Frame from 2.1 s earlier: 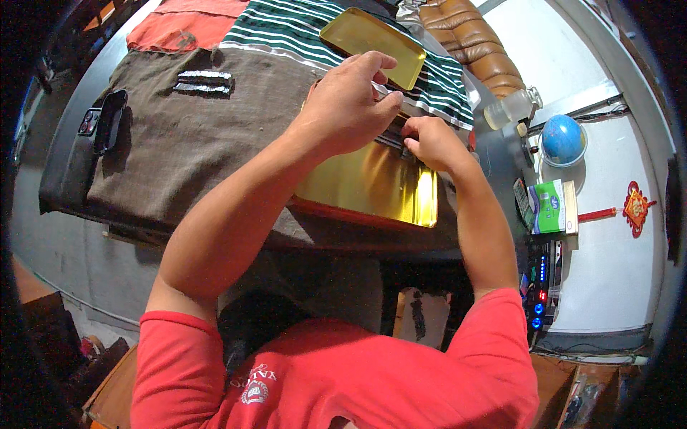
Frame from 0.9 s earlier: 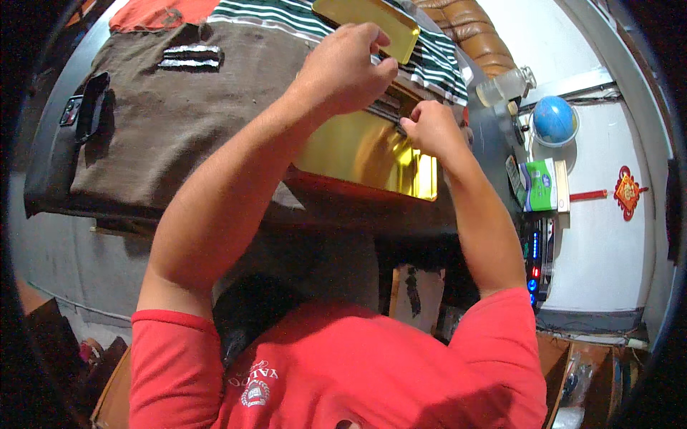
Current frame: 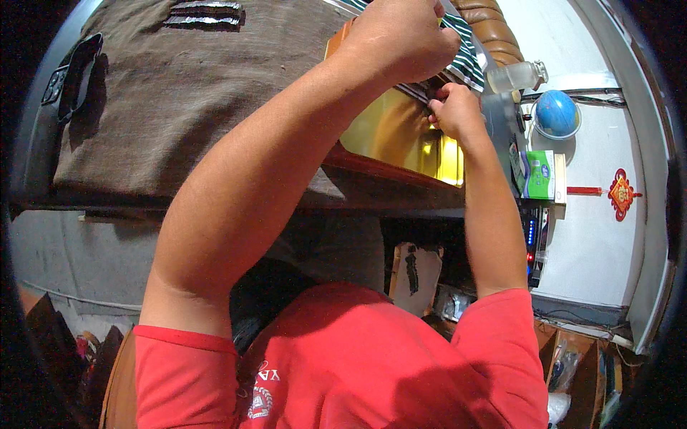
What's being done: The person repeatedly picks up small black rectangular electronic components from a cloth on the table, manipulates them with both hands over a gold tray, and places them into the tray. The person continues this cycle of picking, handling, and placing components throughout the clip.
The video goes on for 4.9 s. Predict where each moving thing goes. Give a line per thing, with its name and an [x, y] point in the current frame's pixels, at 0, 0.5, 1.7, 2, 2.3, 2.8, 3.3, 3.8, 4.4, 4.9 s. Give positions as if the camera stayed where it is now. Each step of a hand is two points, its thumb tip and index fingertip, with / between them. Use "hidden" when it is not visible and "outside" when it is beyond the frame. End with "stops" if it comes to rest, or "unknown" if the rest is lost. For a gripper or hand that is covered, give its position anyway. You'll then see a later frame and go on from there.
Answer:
left hand: [447, 29]/[426, 9] [438, 31]/[418, 14] [425, 34]/[405, 27] [424, 34]/[404, 29] [421, 32]/[402, 25] [417, 26]/[401, 20] [407, 21]/[390, 15] [400, 19]/[381, 15] stops
right hand: [428, 102]/[436, 102] [427, 110]/[432, 99] [432, 98]/[433, 87] [428, 100]/[432, 82] stops

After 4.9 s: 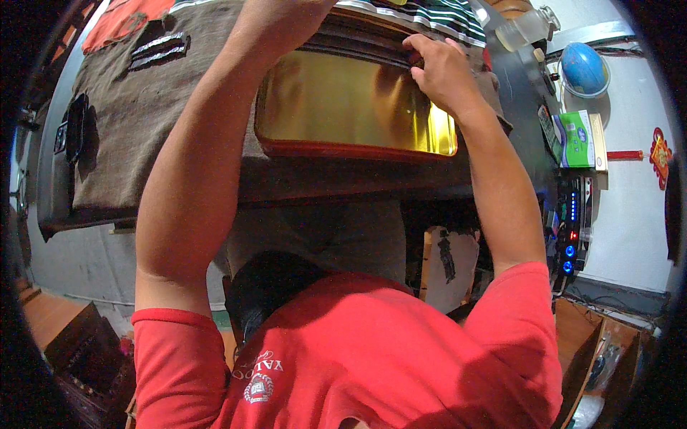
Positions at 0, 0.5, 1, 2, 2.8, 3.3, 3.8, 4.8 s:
stack of small dark metal components: [448, 273] [448, 273] [448, 273] [450, 275] [453, 274] [454, 274] [450, 277] [441, 290]
right hand: [414, 65]/[407, 42] [531, 186]/[531, 184] [442, 291]/[442, 292] [440, 274]/[446, 271] [445, 274]/[446, 273] [444, 274]/[447, 273] [437, 279]/[439, 280] [432, 285]/[434, 285]

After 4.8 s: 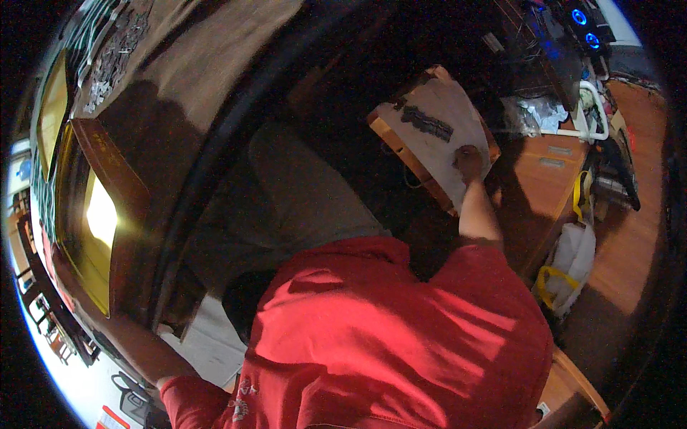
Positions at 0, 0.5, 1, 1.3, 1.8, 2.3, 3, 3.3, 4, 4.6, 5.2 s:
stack of small dark metal components: [460, 158] [467, 151] [169, 9] [43, 210] [59, 225] [63, 220] [62, 219] [59, 224] [62, 216] stops
right hand: [456, 150]/[458, 148] [464, 141]/[465, 137] outside [48, 227]/[41, 209] [77, 238]/[39, 223] [77, 247]/[47, 230] [76, 244]/[48, 220] [67, 247]/[41, 224] [59, 242]/[50, 237] [31, 197]/[36, 191] [51, 212]/[46, 203]

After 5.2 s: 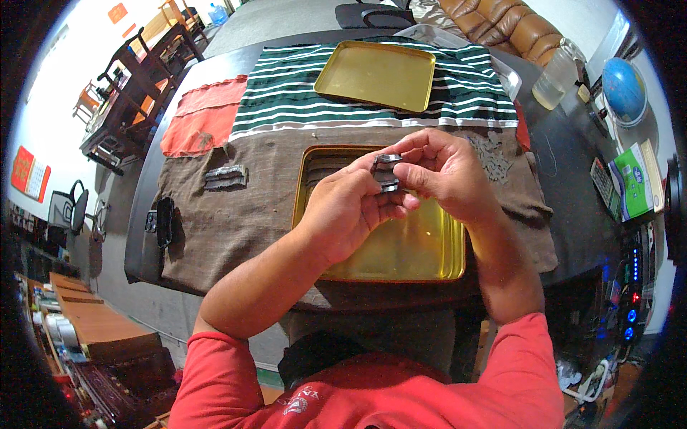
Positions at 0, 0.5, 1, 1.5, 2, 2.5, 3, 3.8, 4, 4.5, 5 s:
stack of small dark metal components: [388, 174] [388, 175] [389, 173] [391, 176] [390, 175] [392, 177] [393, 175] [377, 157] [377, 154] hidden hidden
left hand: [375, 176]/[402, 156] [385, 179]/[405, 166] [382, 175]/[404, 163] [395, 186]/[412, 173] [393, 180]/[410, 172] [393, 175]/[411, 169] [393, 181]/[411, 169] [380, 167]/[396, 156] [383, 165]/[399, 152] [284, 98]/[295, 96] [295, 98]/[303, 94]
right hand: [396, 168]/[392, 152] [392, 176]/[387, 161] [394, 173]/[391, 157] [394, 184]/[389, 169] [400, 180]/[395, 166] [403, 176]/[398, 162] [404, 180]/[399, 163] [443, 172]/[442, 161] [444, 171]/[443, 160] [456, 164]/[453, 153] [465, 164]/[464, 157]

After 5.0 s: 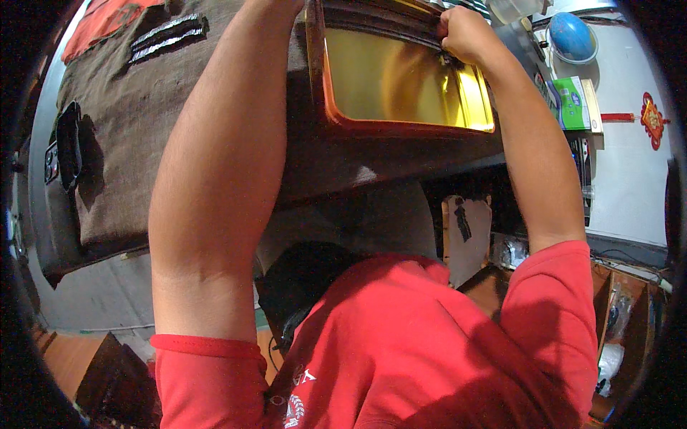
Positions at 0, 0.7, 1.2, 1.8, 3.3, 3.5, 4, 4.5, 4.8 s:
right hand: [450, 41]/[447, 35] [463, 47]/[463, 46] [448, 50]/[461, 62] [457, 47]/[459, 55] [447, 49]/[449, 41] [445, 49]/[447, 42] [444, 49]/[450, 42] [450, 51]/[451, 46] [452, 51]/[449, 40]

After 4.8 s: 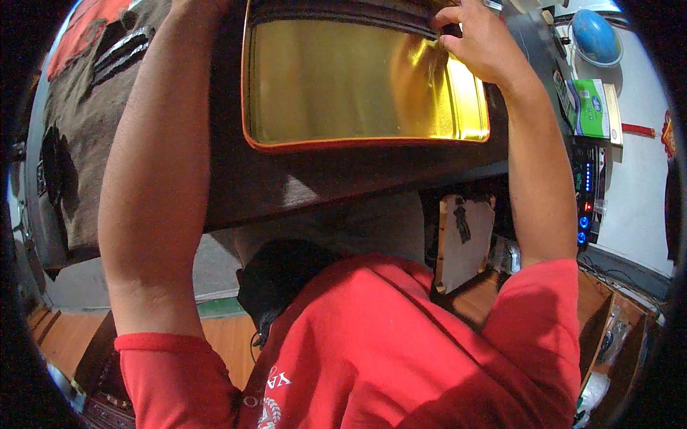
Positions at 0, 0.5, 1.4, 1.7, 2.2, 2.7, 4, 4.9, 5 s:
right hand: [449, 40]/[446, 26] [455, 2]/outside outside outside outside outside [449, 35]/[439, 27] [448, 30]/[445, 29] [448, 28]/[446, 28]

